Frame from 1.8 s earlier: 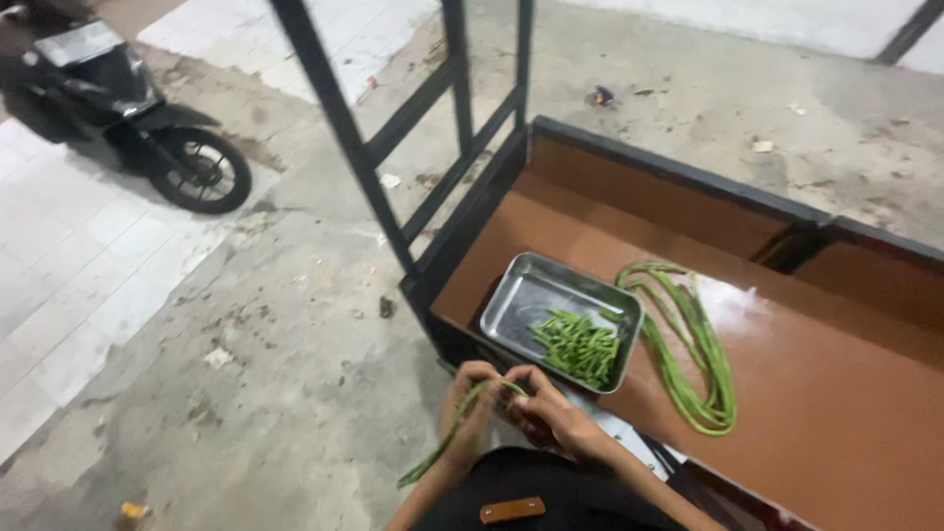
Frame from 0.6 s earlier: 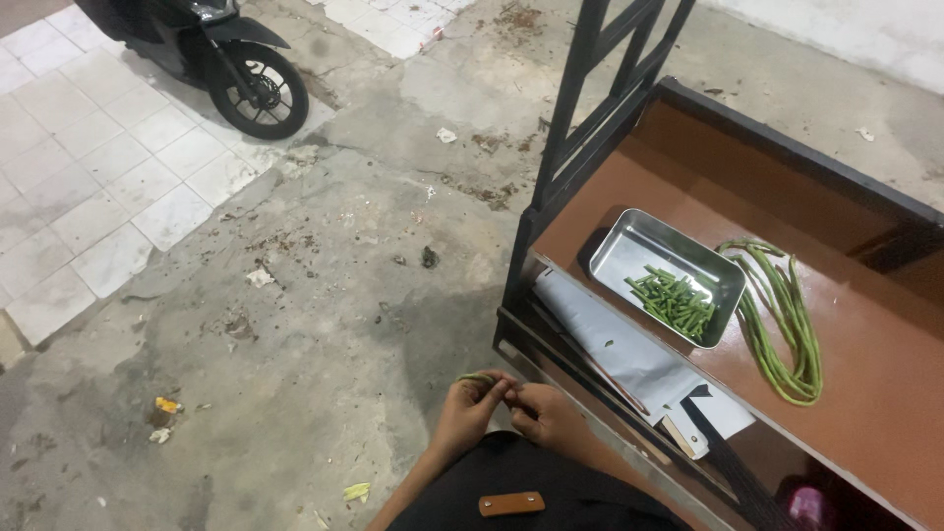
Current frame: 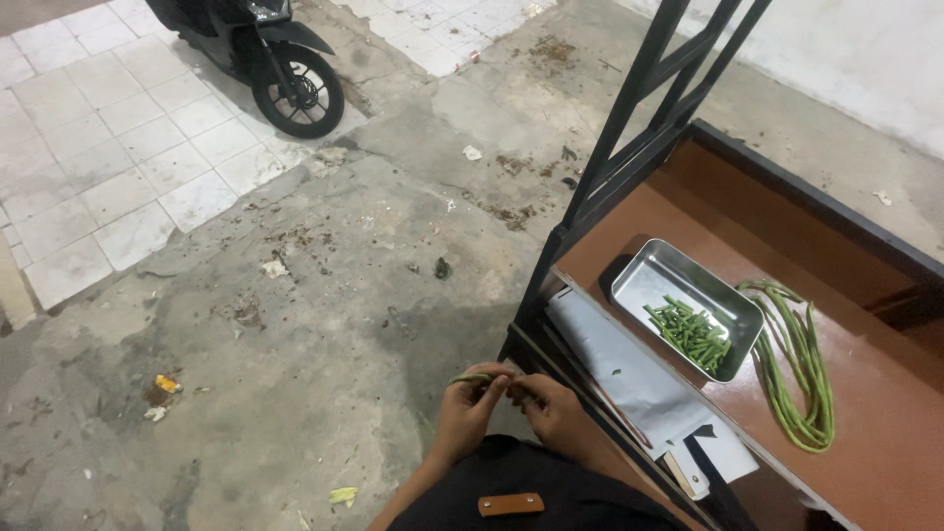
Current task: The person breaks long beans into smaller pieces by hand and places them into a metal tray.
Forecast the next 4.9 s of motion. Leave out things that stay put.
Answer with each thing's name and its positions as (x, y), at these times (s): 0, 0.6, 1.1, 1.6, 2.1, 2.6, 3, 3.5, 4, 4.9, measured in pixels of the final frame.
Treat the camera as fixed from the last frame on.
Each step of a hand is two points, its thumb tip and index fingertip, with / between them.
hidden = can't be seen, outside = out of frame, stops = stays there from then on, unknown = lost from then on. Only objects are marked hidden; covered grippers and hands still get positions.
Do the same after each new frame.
green long bean: (472, 379) (496, 385) (472, 388) (483, 387) (479, 382) (468, 388) (488, 385) (472, 374) (462, 372) (472, 368)
left hand: (503, 379)/(511, 376) (506, 378)/(521, 384) (514, 398)/(518, 393) (517, 396)/(519, 389) (502, 385)/(509, 384) (514, 399)/(519, 391) (514, 401)/(520, 377) (496, 383)/(515, 377) (472, 372)/(481, 383) (477, 369)/(491, 358)
right hand: (523, 400)/(511, 383) (532, 395)/(518, 397) (521, 416)/(524, 411) (521, 406)/(513, 390) (524, 401)/(514, 400) (530, 393)/(510, 398) (519, 402)/(504, 410) (515, 399)/(502, 401) (504, 421)/(500, 425) (512, 401)/(498, 403)

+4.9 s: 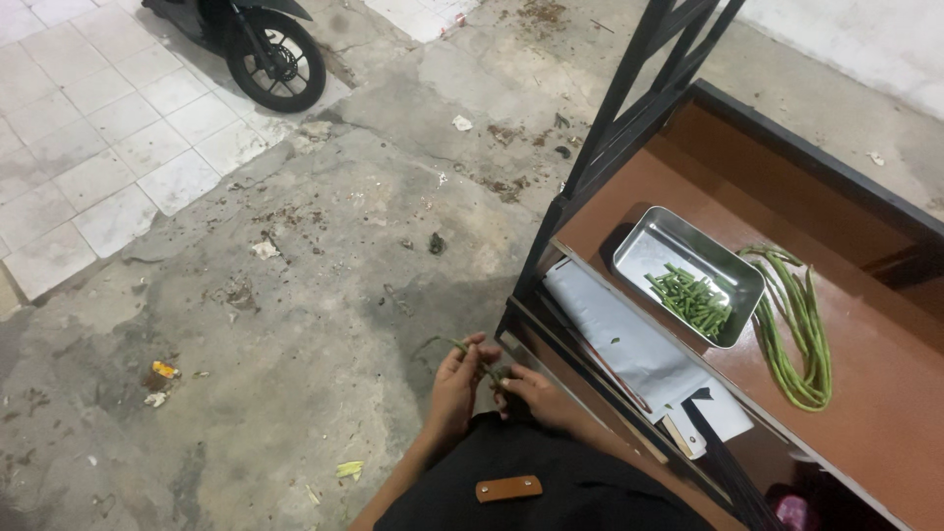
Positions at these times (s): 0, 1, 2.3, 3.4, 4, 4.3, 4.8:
green long bean: (463, 348) (482, 348) (454, 318) (457, 331) (457, 341) (444, 311) (490, 315)
left hand: (469, 349)/(482, 337) (478, 352)/(483, 367) (470, 347)/(487, 356) (468, 346)/(489, 360) (477, 355)/(483, 337) (491, 361)/(501, 352) (481, 356)/(492, 369)
right hand: (504, 380)/(490, 382) (495, 410)/(495, 420) (497, 393)/(487, 392) (511, 365)/(497, 371) (506, 380)/(492, 375) (502, 382)/(490, 383) (495, 399)/(483, 398)

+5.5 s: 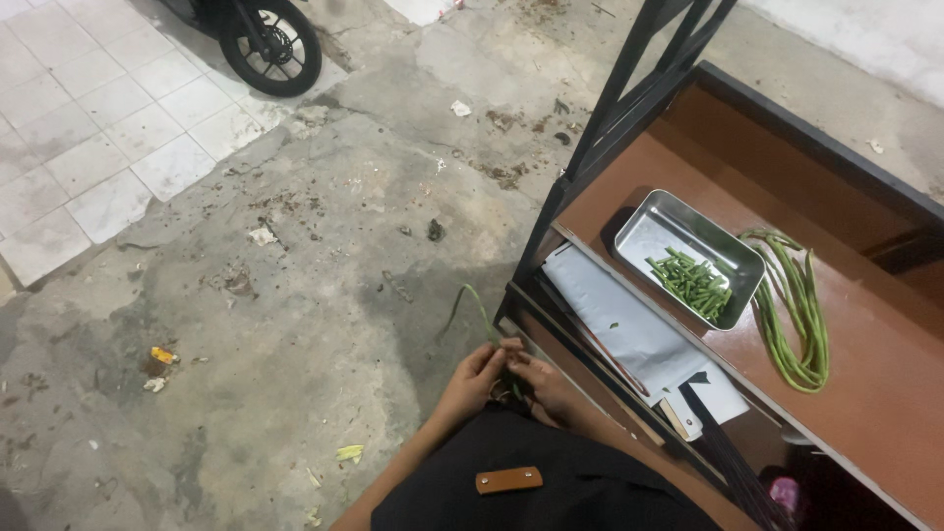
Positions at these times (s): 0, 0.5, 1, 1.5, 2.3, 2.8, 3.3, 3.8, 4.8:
green long bean: (476, 299) (466, 308) (501, 310) (472, 307) (471, 315) (468, 318) (463, 325) (489, 332) (479, 336)
left hand: (503, 351)/(520, 346) (486, 346)/(499, 348) (492, 353)/(499, 369) (485, 351)/(499, 363) (492, 350)/(499, 343) (482, 347)/(495, 348) (481, 348)/(490, 344) (504, 360)/(514, 351) (505, 360)/(513, 355)
right hand: (515, 361)/(498, 359) (508, 365)/(496, 365) (497, 385)/(494, 390) (507, 364)/(498, 374) (504, 367)/(495, 375) (504, 363)/(494, 367) (517, 360)/(507, 360) (518, 358)/(506, 366) (508, 377)/(501, 381)

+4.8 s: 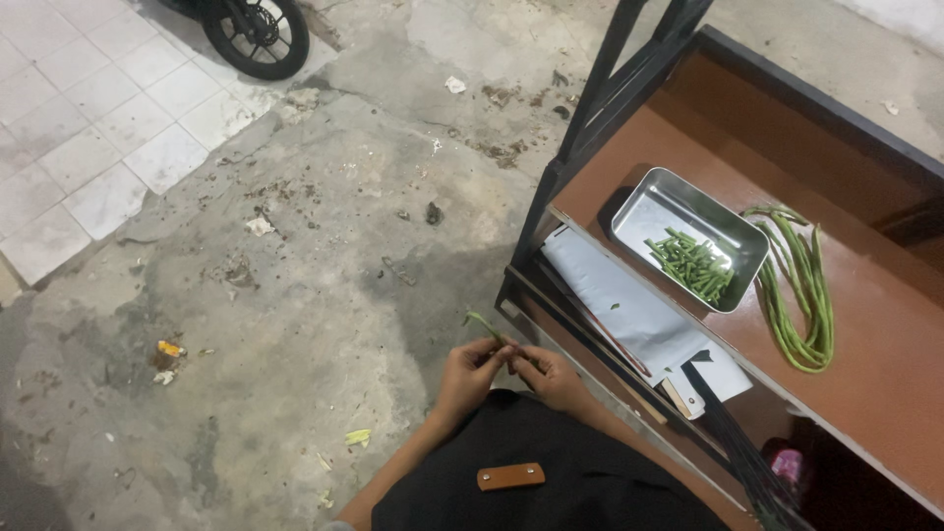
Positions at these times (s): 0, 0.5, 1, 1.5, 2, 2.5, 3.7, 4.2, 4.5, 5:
green long bean: (485, 324) (502, 334) (485, 328) (495, 338) (511, 329) (499, 323) (438, 311) (414, 308) (488, 308) (450, 297)
left hand: (511, 349)/(519, 344) (519, 359)/(527, 351) (512, 355)/(518, 356) (512, 356)/(514, 351) (513, 361)/(508, 357) (515, 356)/(523, 346) (501, 358)/(504, 351) (495, 348)/(501, 345) (497, 350)/(503, 349) (483, 334)/(492, 329)
right hand: (516, 364)/(509, 367) (533, 347)/(513, 349) (530, 354)/(517, 365) (520, 364)/(508, 360) (522, 373)/(522, 373) (527, 352)/(510, 350) (514, 360)/(505, 371) (533, 337)/(529, 348) (506, 334)/(501, 351) (504, 346)/(499, 357)

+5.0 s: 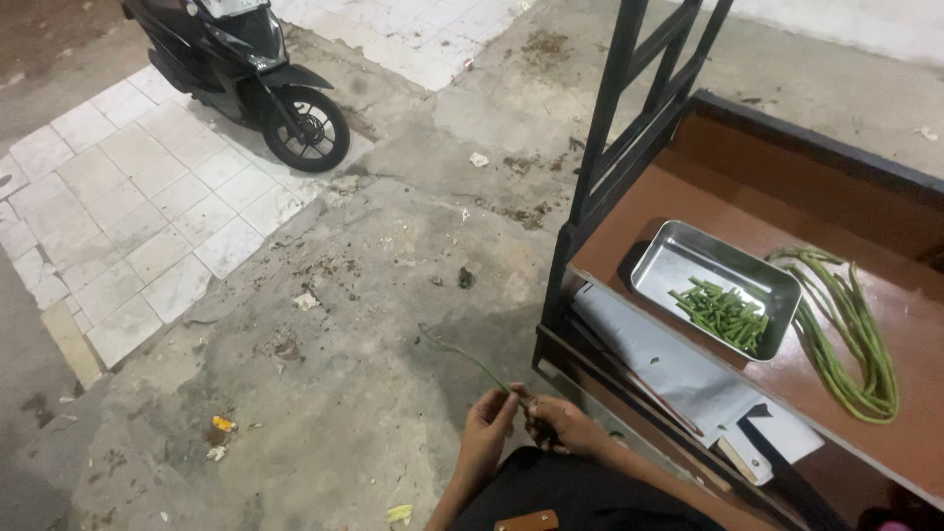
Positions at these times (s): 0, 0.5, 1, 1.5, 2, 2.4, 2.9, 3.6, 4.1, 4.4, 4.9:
green long bean: (476, 363) (473, 353) (532, 355) (482, 361) (464, 346) (465, 347) (494, 345) (487, 354) (465, 363) (491, 373) (527, 366)
left hand: (514, 396)/(522, 390) (513, 396)/(524, 396) (524, 404)/(533, 412) (507, 402)/(522, 400) (520, 404)/(519, 382) (516, 403)/(525, 392) (518, 410)/(527, 417) (523, 408)/(534, 401) (508, 401)/(516, 391) (510, 404)/(518, 398) (515, 407)/(523, 415)
right hand: (537, 407)/(533, 419) (526, 418)/(518, 418) (535, 432)/(541, 438) (536, 394)/(531, 410) (535, 398)/(527, 412) (528, 408)/(517, 411) (524, 432)/(526, 434) (541, 398)/(528, 414) (525, 407)/(520, 421) (520, 415)/(513, 424) (523, 433)/(519, 437)

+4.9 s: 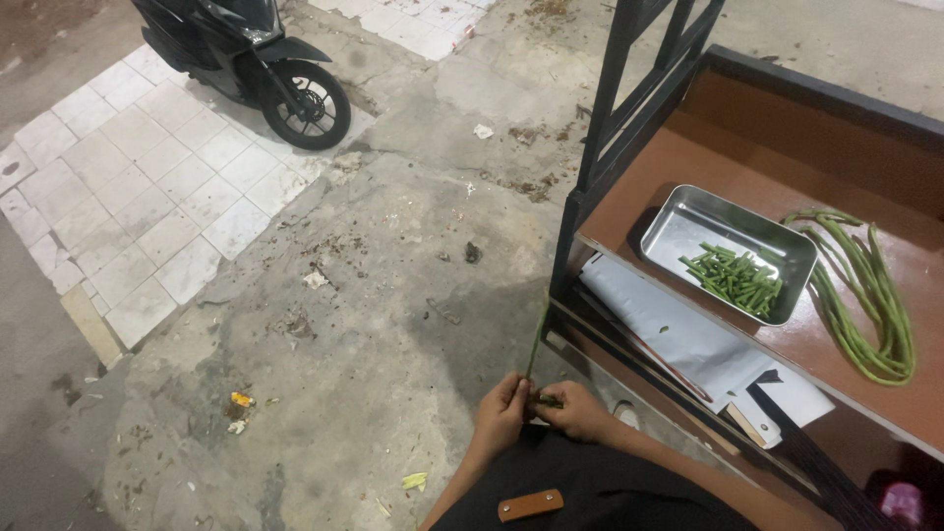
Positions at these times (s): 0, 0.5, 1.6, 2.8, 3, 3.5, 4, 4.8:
green long bean: (537, 342) (524, 360) (516, 349) (503, 359) (521, 356) (489, 350) (506, 357) (549, 355)
left hand: (525, 383)/(533, 390) (536, 385)/(549, 379) (525, 384)/(536, 387) (517, 387)/(519, 380) (527, 383)/(541, 382) (510, 382)/(510, 363) (524, 377)/(533, 370) (554, 374)/(563, 366)
right hand: (532, 408)/(528, 413) (548, 377)/(534, 387) (534, 401)/(531, 407) (556, 386)/(552, 403) (555, 374)/(542, 393) (527, 379)/(519, 390) (540, 386)/(530, 394) (575, 376)/(563, 383)

